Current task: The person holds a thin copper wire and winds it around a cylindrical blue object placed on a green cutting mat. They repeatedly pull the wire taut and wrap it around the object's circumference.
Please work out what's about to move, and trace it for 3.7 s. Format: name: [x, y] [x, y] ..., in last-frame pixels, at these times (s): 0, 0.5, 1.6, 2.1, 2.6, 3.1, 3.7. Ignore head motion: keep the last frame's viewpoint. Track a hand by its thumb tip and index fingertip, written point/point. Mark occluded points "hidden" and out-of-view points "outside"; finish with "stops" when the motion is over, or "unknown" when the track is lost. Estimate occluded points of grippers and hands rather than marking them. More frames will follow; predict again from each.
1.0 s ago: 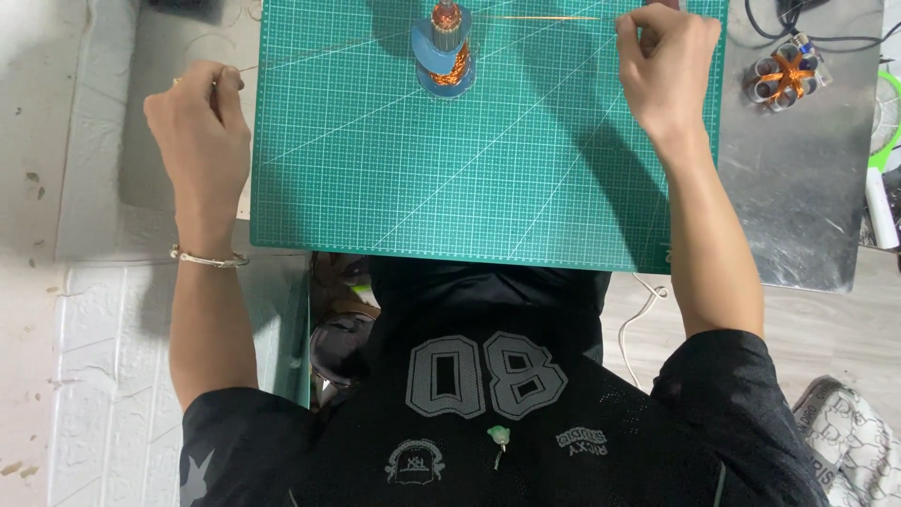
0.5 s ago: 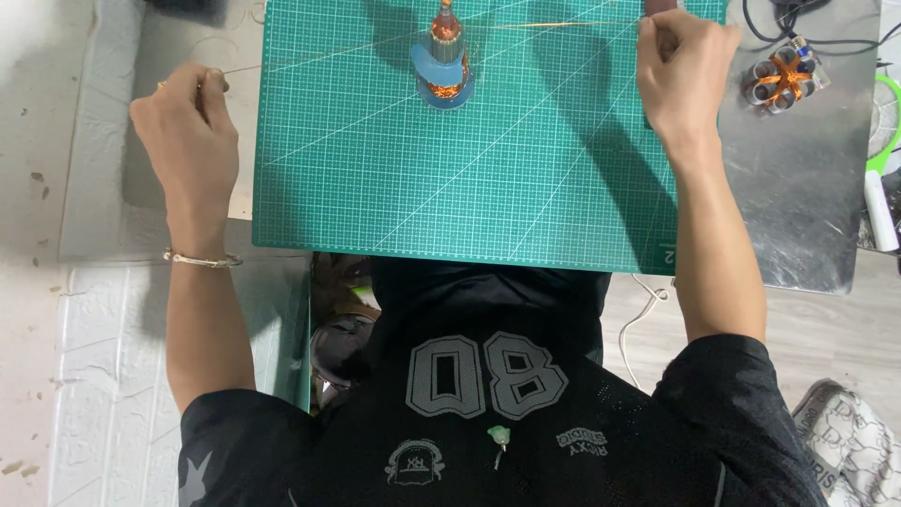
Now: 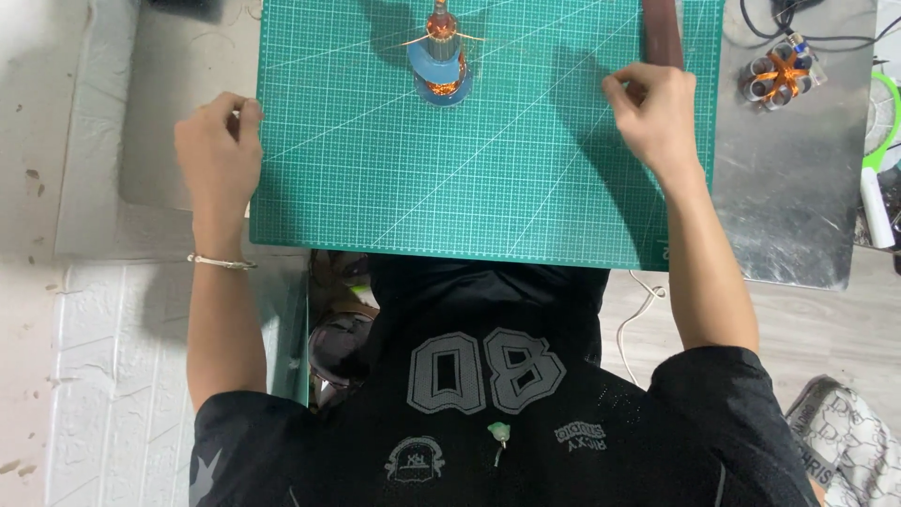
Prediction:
thin copper wire: [442, 37] [438, 33] [444, 43] [443, 42] [442, 64] [445, 39] [436, 38]
left hand: [248, 100]/[261, 120] [135, 20]/[172, 48] [250, 114]/[266, 127] [248, 132]/[264, 147] [201, 101]/[228, 115] [222, 84]/[244, 101] [261, 147]/[283, 163]
right hand: [605, 79]/[605, 98] [595, 105]/[597, 128] [589, 120]/[593, 134] [592, 128]/[590, 141] [609, 88]/[619, 103] [606, 72]/[612, 85] [507, 133]/[540, 49]

